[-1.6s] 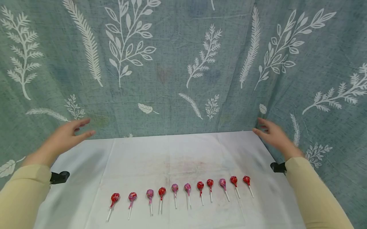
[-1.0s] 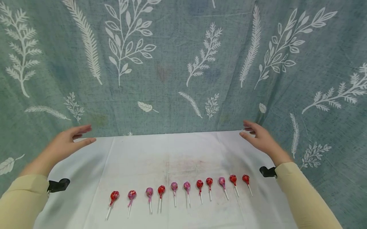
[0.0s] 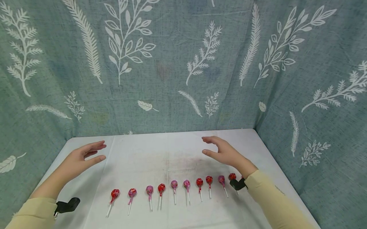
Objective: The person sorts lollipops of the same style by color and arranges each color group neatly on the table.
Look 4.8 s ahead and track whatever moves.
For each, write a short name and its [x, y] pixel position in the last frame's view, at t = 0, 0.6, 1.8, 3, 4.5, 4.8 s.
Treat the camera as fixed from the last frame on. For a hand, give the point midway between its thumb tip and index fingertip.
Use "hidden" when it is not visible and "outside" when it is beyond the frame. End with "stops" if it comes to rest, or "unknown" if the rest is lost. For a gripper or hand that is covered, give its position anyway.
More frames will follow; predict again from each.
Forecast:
pink lollipop: [132, 195] [132, 195] [132, 195] [132, 194] [139, 150] [138, 147]
left hand: [99, 149] [106, 160] [124, 180] [128, 192] [134, 148] [134, 143]
right hand: [196, 144] [178, 157] [144, 182] [139, 188] stops

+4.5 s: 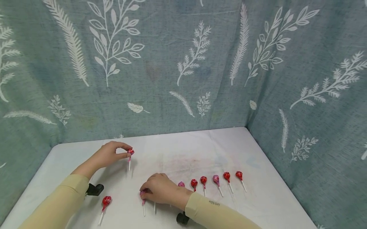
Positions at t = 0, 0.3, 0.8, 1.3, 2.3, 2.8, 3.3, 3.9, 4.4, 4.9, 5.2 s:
pink lollipop: [143, 197] [143, 196] [143, 196] [143, 196] [145, 171] [147, 161] [146, 154] stops
right hand: [134, 194] [134, 194] [134, 194] [134, 194] [137, 168] [139, 158] [138, 151] [137, 150] [137, 150] [139, 147] [142, 148]

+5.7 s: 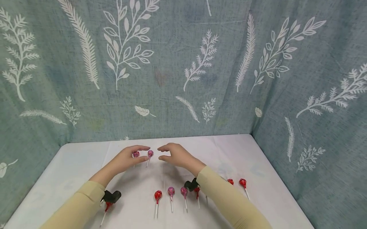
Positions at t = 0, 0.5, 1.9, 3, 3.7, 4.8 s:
pink lollipop: [171, 193] [171, 193] [171, 193] [172, 192] [166, 169] [163, 153]
left hand: [143, 153] [154, 165] [166, 185] [167, 189] [161, 166] [158, 149]
right hand: [152, 154] [165, 161] [177, 186] [175, 191] stops

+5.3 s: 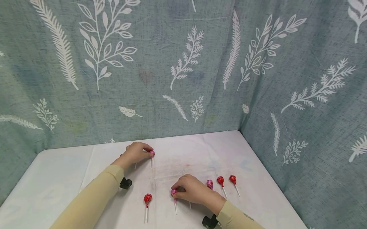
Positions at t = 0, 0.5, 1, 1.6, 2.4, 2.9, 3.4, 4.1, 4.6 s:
pink lollipop: [174, 194] [173, 194] [171, 182] [165, 163] [165, 154] stops
right hand: [165, 193] [164, 192] [162, 180] [157, 161] [157, 152] stops

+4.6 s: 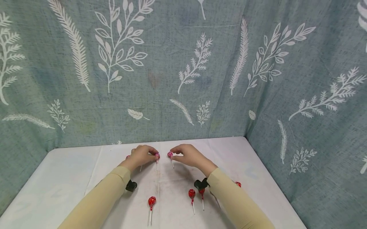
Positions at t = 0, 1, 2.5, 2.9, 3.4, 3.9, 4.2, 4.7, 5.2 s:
pink lollipop: hidden [214, 191] [215, 190] [215, 190] [214, 184] [203, 167] [194, 163] [188, 158] [185, 154]
right hand: [165, 154] [195, 168] [207, 187] [206, 188] [205, 181] [194, 166] [185, 161] [179, 156] [177, 153]

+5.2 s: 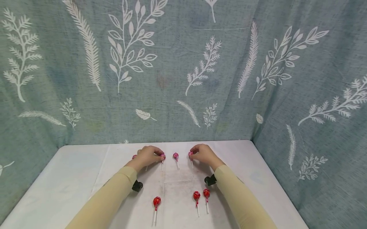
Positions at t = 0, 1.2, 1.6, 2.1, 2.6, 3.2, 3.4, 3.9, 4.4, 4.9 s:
red lollipop: hidden hidden [106, 210] [106, 210] [106, 210] [106, 210] [106, 210] [107, 208] [107, 208] [112, 202]
left hand: [158, 156] [157, 153] [149, 153] [136, 163] [118, 177] [104, 193] [104, 197] [104, 205] [105, 205] [109, 199]
right hand: [182, 154] [181, 153] [174, 155] [162, 170] [157, 184] [152, 195] [151, 198] [148, 201] stops

